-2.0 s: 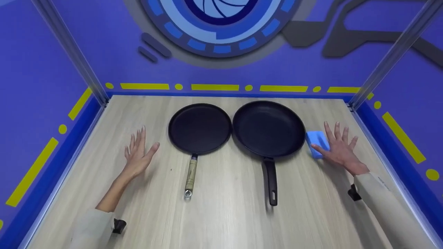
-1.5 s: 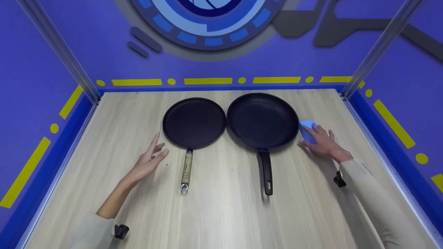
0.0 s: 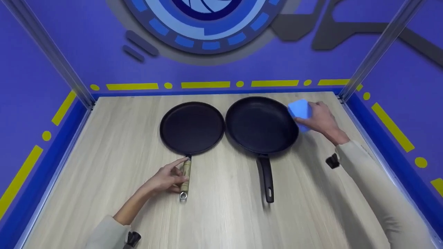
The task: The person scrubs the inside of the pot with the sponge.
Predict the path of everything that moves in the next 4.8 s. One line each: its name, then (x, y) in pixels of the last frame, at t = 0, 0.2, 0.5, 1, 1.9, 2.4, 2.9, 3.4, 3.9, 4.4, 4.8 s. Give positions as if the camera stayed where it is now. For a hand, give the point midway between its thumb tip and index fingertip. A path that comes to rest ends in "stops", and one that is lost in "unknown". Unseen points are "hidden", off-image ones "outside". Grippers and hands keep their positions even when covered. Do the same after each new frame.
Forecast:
blue sponge: (300, 114) (269, 111) (230, 114) (201, 136) (181, 139) (172, 128) (172, 127) (171, 123) (170, 142) (190, 147) (202, 146)
right hand: (303, 114) (274, 110) (232, 117) (203, 142) (182, 143) (173, 134) (174, 133) (173, 128) (174, 145) (191, 146) (201, 145)

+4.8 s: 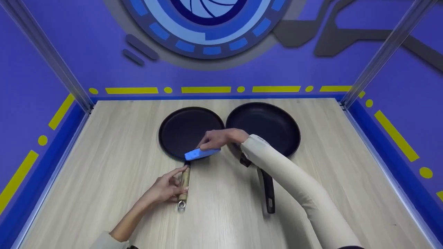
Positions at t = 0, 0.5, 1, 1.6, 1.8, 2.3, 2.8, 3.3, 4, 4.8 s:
blue sponge: (201, 153) (213, 149) (216, 137) (213, 114) (207, 113) (187, 116) (174, 139) (173, 129) (184, 145) (176, 141)
right hand: (201, 151) (215, 152) (218, 139) (216, 124) (209, 121) (186, 125) (179, 147) (177, 135) (188, 151) (180, 147)

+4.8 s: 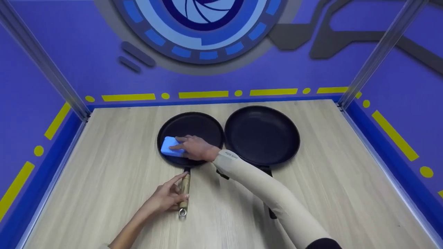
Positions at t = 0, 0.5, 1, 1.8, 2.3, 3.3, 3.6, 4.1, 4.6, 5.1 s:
blue sponge: (174, 147) (174, 128) (186, 124) (185, 153) (185, 152) (193, 147) (191, 155) (200, 147) (201, 127) (200, 122)
right hand: (179, 153) (177, 133) (188, 130) (188, 160) (187, 153) (197, 151) (194, 158) (205, 149) (204, 132) (204, 128)

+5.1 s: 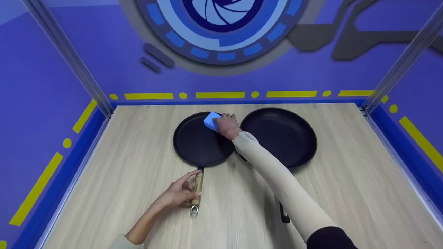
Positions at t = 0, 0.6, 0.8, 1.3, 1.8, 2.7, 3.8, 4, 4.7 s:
blue sponge: (215, 122) (219, 138) (208, 145) (190, 149) (197, 150) (208, 145) (282, 132) (277, 133) (257, 135)
left hand: (203, 185) (204, 186) (204, 186) (203, 183) (202, 182) (199, 183) (270, 190) (279, 191) (290, 192)
right hand: (219, 128) (222, 144) (212, 152) (194, 155) (200, 154) (214, 151) (288, 135) (283, 136) (260, 140)

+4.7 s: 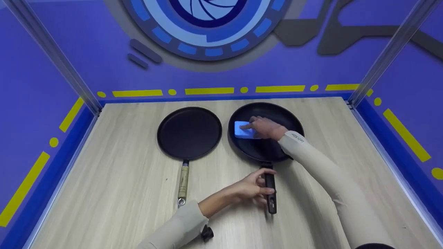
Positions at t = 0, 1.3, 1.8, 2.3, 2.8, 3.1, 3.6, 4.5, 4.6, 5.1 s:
blue sponge: (246, 130) (294, 145) (258, 152) (243, 126) (256, 112) (269, 111) (286, 120) (288, 152) (286, 153) (261, 150)
right hand: (249, 134) (294, 147) (259, 154) (246, 132) (259, 118) (272, 115) (288, 129) (285, 157) (280, 157) (258, 150)

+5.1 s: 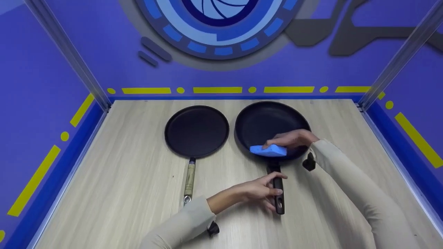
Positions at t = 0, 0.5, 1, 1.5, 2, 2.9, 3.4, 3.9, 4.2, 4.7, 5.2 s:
blue sponge: (268, 150) (249, 137) (254, 117) (257, 141) (258, 142) (257, 127) (261, 145) (260, 143) (257, 132) (260, 122) (265, 146)
right hand: (265, 150) (248, 135) (255, 117) (256, 143) (258, 145) (258, 131) (262, 150) (261, 148) (258, 137) (262, 126) (266, 150)

